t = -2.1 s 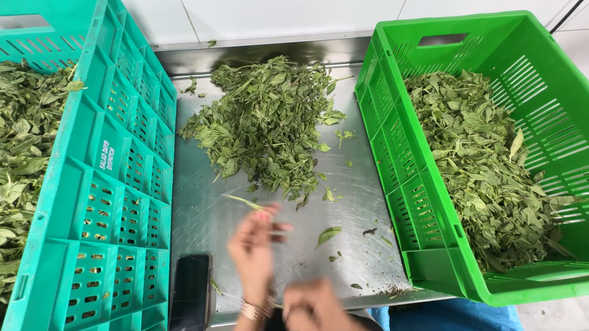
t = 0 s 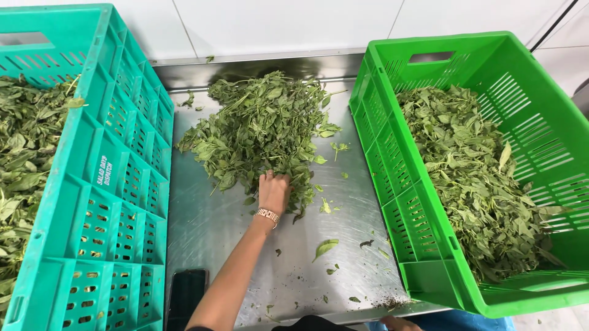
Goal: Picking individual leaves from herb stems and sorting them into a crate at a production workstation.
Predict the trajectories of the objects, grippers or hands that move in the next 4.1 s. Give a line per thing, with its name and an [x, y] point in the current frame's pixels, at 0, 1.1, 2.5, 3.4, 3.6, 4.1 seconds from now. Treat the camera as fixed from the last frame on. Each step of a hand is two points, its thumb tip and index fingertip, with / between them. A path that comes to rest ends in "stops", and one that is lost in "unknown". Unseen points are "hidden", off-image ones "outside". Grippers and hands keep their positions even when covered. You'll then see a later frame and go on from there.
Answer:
leafy herb sprig: hidden [296, 262] [298, 228] [285, 245] [285, 251] [282, 258]
left hand: [290, 187]/[286, 183] [299, 241]/[310, 249] [291, 239]/[290, 227] [279, 223]/[288, 219] [282, 228]/[288, 219] [275, 234]/[274, 238]
right hand: [386, 322]/[380, 314] [320, 225]/[319, 220] [311, 224]/[314, 224] [310, 215]/[304, 227] [287, 237]/[290, 240] [287, 243]/[294, 247]

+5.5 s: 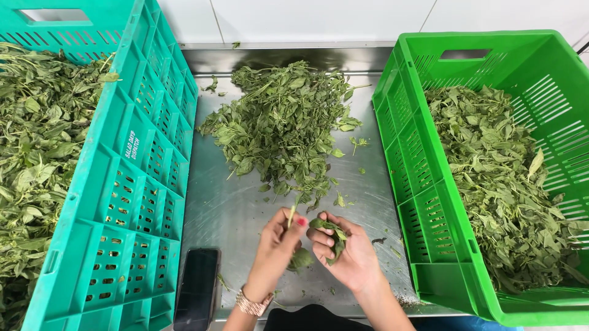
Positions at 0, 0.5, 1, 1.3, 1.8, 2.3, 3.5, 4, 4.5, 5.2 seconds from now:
leafy herb sprig: [296, 243] [299, 235] [299, 235] [300, 237] [306, 237] [309, 241] [313, 242] [309, 250] [313, 249] [298, 267]
bunch of plucked herb leaves: [331, 237] [337, 247] [339, 249] [339, 250] [355, 245] hidden hidden hidden hidden hidden
left hand: [303, 222]/[301, 227] [322, 239]/[319, 231] [322, 240]/[319, 234] [323, 239]/[321, 238] [320, 241]/[316, 238] [322, 246]/[318, 242] [322, 244]/[322, 232] [322, 246]/[325, 237] [320, 247]/[325, 239] [317, 242]/[324, 235]
right hand: [331, 217]/[327, 220] [334, 224]/[328, 224] [333, 225]/[329, 226] [331, 226]/[327, 227] [355, 211]/[340, 212] [488, 195]/[509, 192] [340, 248]/[344, 236] [341, 252]/[338, 240] [337, 252]/[342, 243] [334, 250]/[324, 231]

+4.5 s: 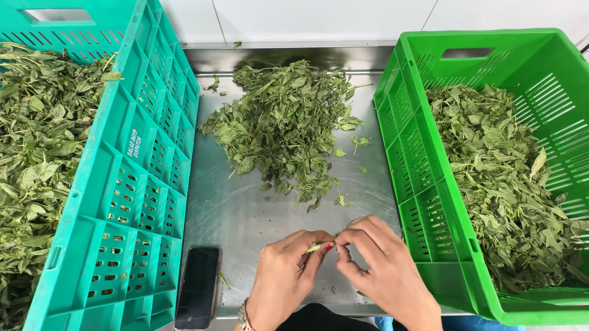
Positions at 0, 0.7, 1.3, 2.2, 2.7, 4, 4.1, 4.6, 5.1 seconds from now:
leafy herb sprig: [315, 249] [299, 267] [303, 255] [318, 262] [303, 275] [288, 254] [287, 258] [295, 265] [293, 263]
small light green herb leaf: hidden [333, 256] [523, 204] hidden hidden hidden hidden hidden hidden
left hand: [322, 247]/[326, 239] [319, 241]/[326, 235] [277, 221]/[291, 224] [308, 225]/[318, 218] [310, 234]/[299, 247] [295, 212]/[313, 213] [294, 211]/[309, 214] [287, 208]/[304, 207] [283, 206]/[300, 206]
right hand: [338, 253]/[343, 243] [335, 251]/[326, 231] [517, 213]/[535, 208] [316, 242]/[309, 242] [310, 252]/[309, 259] [446, 210]/[435, 211] [500, 209]/[494, 207] [346, 294]/[341, 284] [318, 294]/[316, 287]

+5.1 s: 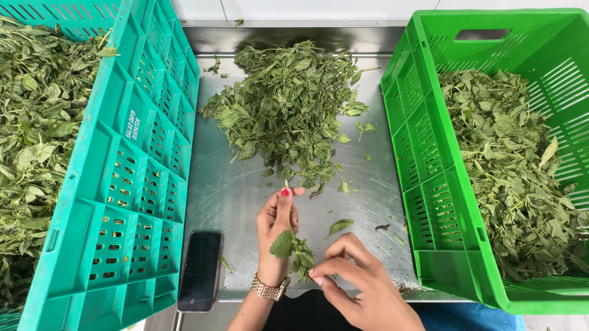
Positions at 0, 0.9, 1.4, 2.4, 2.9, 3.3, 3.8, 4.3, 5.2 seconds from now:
leafy herb sprig: [294, 249] [306, 243] [324, 232] [331, 242] [333, 238] [337, 245] [347, 250] [347, 243] [344, 250]
left hand: [286, 192]/[303, 193] [297, 210]/[317, 219] [324, 229]/[324, 222] [323, 247]/[320, 236] [326, 249]/[323, 245] [337, 253]/[327, 241] [341, 257]/[326, 240] [341, 251]/[334, 232] [341, 254]/[332, 219]
right hand: [320, 281]/[318, 274] [319, 257]/[319, 248] [330, 242]/[333, 233] [349, 242]/[349, 238] [343, 248]/[342, 234] [346, 243]/[342, 234] [405, 261]/[404, 252] outside/[471, 325] [351, 255]/[352, 243]

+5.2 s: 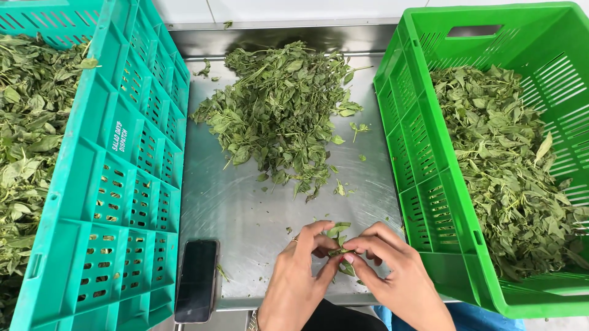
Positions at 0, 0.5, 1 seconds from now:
leafy herb sprig: [341, 254] [340, 253] [336, 243]
left hand: [338, 258]/[327, 224] [337, 262]/[332, 233] [329, 248]/[323, 219]
right hand: [348, 259]/[348, 247] [347, 260]/[354, 248] [386, 277]/[387, 269]

